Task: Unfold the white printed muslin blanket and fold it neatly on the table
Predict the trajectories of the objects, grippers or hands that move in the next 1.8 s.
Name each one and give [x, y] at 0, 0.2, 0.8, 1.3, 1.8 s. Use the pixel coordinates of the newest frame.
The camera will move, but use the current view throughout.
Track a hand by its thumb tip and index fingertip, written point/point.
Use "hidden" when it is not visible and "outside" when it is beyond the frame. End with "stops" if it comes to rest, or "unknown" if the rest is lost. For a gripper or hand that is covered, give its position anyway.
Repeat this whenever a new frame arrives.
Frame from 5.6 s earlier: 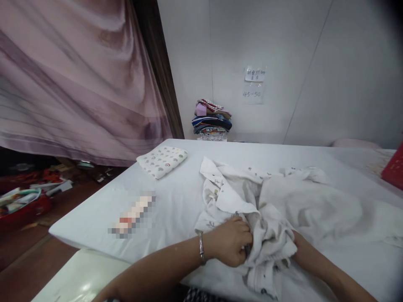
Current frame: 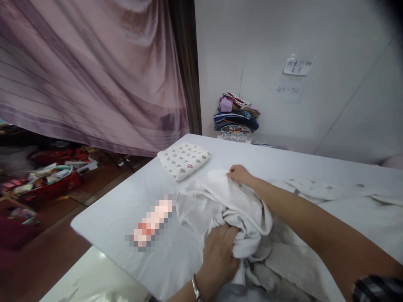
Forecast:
white printed muslin blanket: [274, 239] [272, 234] [288, 231] [280, 238] [284, 240]
left hand: [234, 249]/[239, 236] [234, 248]/[240, 236] [230, 251]/[238, 237] [228, 247]/[238, 224] [229, 243]/[241, 224]
right hand: [229, 175]/[229, 175] [222, 162]/[221, 160] [243, 228]/[232, 217] [283, 179]/[280, 178] [325, 219]/[314, 210]

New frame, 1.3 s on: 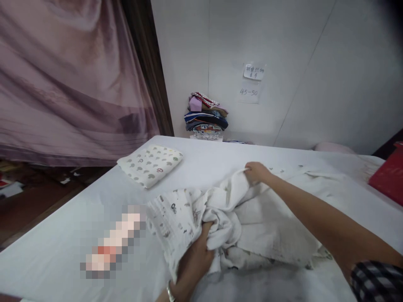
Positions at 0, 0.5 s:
right hand: [249, 171]/[247, 170] [279, 198]/[272, 192]

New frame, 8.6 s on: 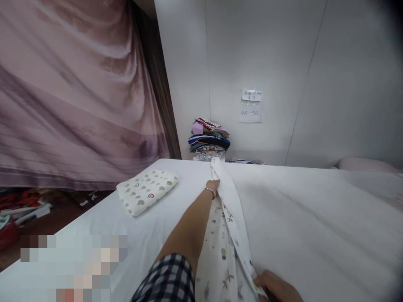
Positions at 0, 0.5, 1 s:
white printed muslin blanket: [290, 231] [260, 230] [256, 245]
left hand: [222, 183]/[220, 185] [171, 175]/[167, 173] [174, 215]/[165, 218]

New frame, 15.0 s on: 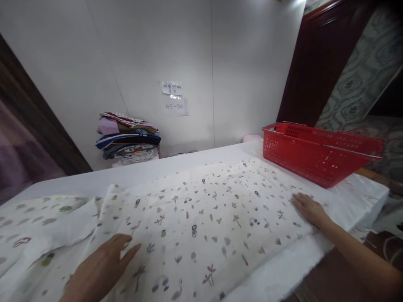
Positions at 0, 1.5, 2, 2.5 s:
white printed muslin blanket: [189, 231] [202, 217] [204, 210] [208, 210]
right hand: [293, 200]/[291, 196] [269, 165]/[270, 164] [273, 155]/[272, 157] [276, 160]/[275, 162]

